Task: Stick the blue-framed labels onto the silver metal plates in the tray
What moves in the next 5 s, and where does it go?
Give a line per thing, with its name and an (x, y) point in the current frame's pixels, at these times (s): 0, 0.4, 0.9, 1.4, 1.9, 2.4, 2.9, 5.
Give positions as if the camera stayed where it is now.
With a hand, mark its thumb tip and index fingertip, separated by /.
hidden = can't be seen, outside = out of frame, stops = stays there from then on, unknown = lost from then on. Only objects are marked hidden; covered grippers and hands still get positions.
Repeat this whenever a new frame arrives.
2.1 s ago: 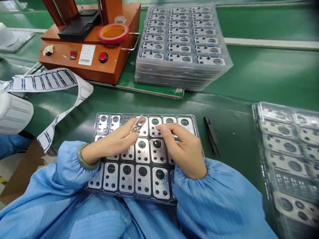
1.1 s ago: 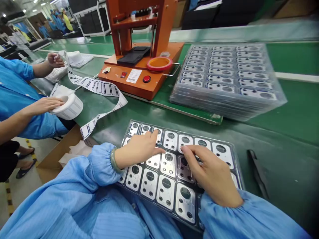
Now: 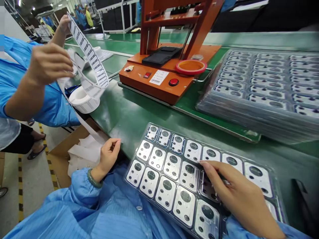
white label roll with trailing strip: (85, 99) (85, 99) (85, 99) (85, 99) (85, 99) (85, 99) (85, 99) (106, 100)
left hand: (119, 142)/(120, 141) (113, 136)/(112, 133) (108, 135)/(107, 132) (106, 131)/(106, 129) (105, 128)/(100, 122) (93, 117)/(88, 111) (101, 115)/(96, 107) (85, 140)/(89, 132)

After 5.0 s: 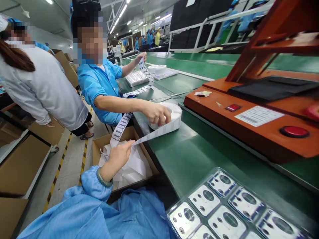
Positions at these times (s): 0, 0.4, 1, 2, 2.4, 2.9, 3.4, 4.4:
white label roll with trailing strip: (164, 119) (175, 119) (175, 119) stops
left hand: (130, 148)/(135, 142) (147, 153)/(149, 140) (150, 154)/(148, 153) (159, 144)/(157, 133) (159, 142)/(158, 134) (160, 143)/(159, 136) (160, 142)/(163, 136) (179, 134)/(178, 135)

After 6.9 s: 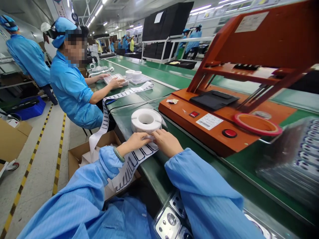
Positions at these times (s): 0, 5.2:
left hand: (151, 140)/(151, 139) (123, 167)/(121, 164)

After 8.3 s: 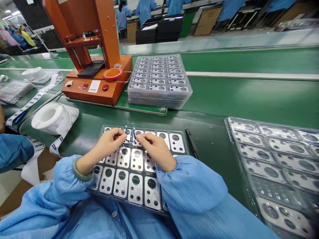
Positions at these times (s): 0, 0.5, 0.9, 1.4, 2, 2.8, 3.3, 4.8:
blue-framed label: (130, 135) (143, 136) (144, 137) stops
left hand: (127, 135)/(124, 139) (138, 137)/(137, 142) (139, 139)/(138, 143) (139, 140)/(138, 143) stops
right hand: (137, 135)/(135, 140) (147, 139)/(145, 143) (148, 141)/(148, 145) (148, 141)/(148, 147) stops

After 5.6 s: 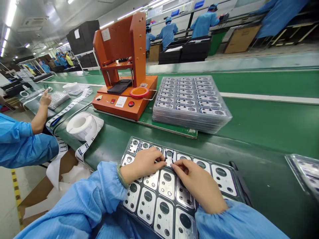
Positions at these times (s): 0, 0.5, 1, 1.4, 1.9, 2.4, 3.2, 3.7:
silver metal plate: (170, 157) (172, 149) (183, 147) (174, 150) (172, 150) (169, 152) (166, 153) (163, 154)
blue-framed label: (169, 159) (171, 152) (180, 151) (173, 154) (171, 154) (168, 155) (165, 156) (163, 157)
left hand: (166, 163)/(162, 162) (166, 158)/(166, 157) (162, 158)/(165, 140) (163, 156)/(168, 154) (165, 157)/(164, 158) (162, 155)/(162, 155) (159, 153)/(159, 156) (156, 150)/(158, 152)
right hand: (174, 165)/(174, 168) (177, 159)/(177, 159) (184, 162)/(184, 160) (178, 164)/(178, 162) (177, 164)/(176, 164) (174, 165)/(173, 166) (172, 167)/(169, 166) (169, 168)/(167, 167)

